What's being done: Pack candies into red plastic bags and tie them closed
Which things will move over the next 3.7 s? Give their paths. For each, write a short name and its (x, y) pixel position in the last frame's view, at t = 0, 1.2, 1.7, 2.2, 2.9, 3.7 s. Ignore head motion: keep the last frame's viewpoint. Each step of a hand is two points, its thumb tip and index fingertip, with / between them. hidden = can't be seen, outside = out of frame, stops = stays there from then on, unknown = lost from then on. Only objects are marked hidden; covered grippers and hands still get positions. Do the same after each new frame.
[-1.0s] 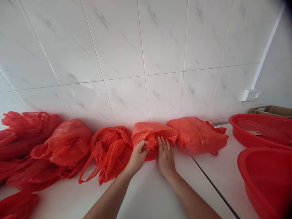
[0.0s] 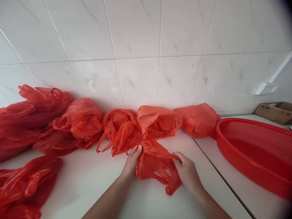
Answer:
red plastic bag: (156, 165) (179, 160) (171, 159) (167, 172) (171, 174) (170, 187)
left hand: (142, 146)/(147, 151) (149, 152)/(145, 153) (139, 146)/(136, 147) (147, 173)/(156, 166) unknown
right hand: (174, 160)/(170, 155) (217, 143)/(214, 140) unknown

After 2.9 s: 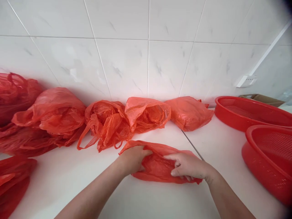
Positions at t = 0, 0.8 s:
red plastic bag: (159, 164) (157, 178)
right hand: (175, 174)/(163, 157) (165, 156)/(165, 160)

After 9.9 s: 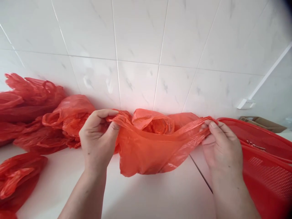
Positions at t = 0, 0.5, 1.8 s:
red plastic bag: (155, 149) (154, 161) (158, 167)
left hand: (120, 118)/(117, 115) (135, 132)/(135, 129) (155, 137)/(152, 142)
right hand: (210, 123)/(211, 123) (199, 123)/(178, 127) (161, 145)/(155, 136)

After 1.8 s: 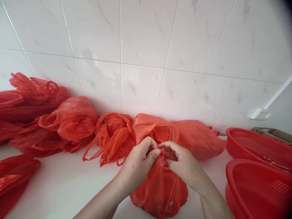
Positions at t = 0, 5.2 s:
red plastic bag: (160, 189) outside
left hand: (158, 149)/(154, 156) (107, 160)/(110, 164)
right hand: (164, 159)/(158, 147) (180, 183)/(183, 199)

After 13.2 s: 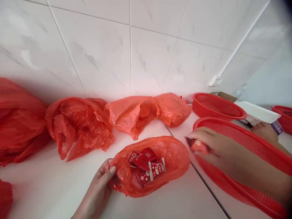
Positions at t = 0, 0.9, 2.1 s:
red plastic bag: (150, 167) (150, 166) (122, 164)
small red and black candy: (198, 146) (149, 169) hidden
red square candy packet: (146, 159) (145, 160) (130, 155)
left hand: (117, 166)/(119, 168) (106, 157)/(104, 159) (52, 139)/(48, 133)
right hand: (198, 147)/(194, 148) (183, 146)/(173, 142) (178, 105)/(176, 109)

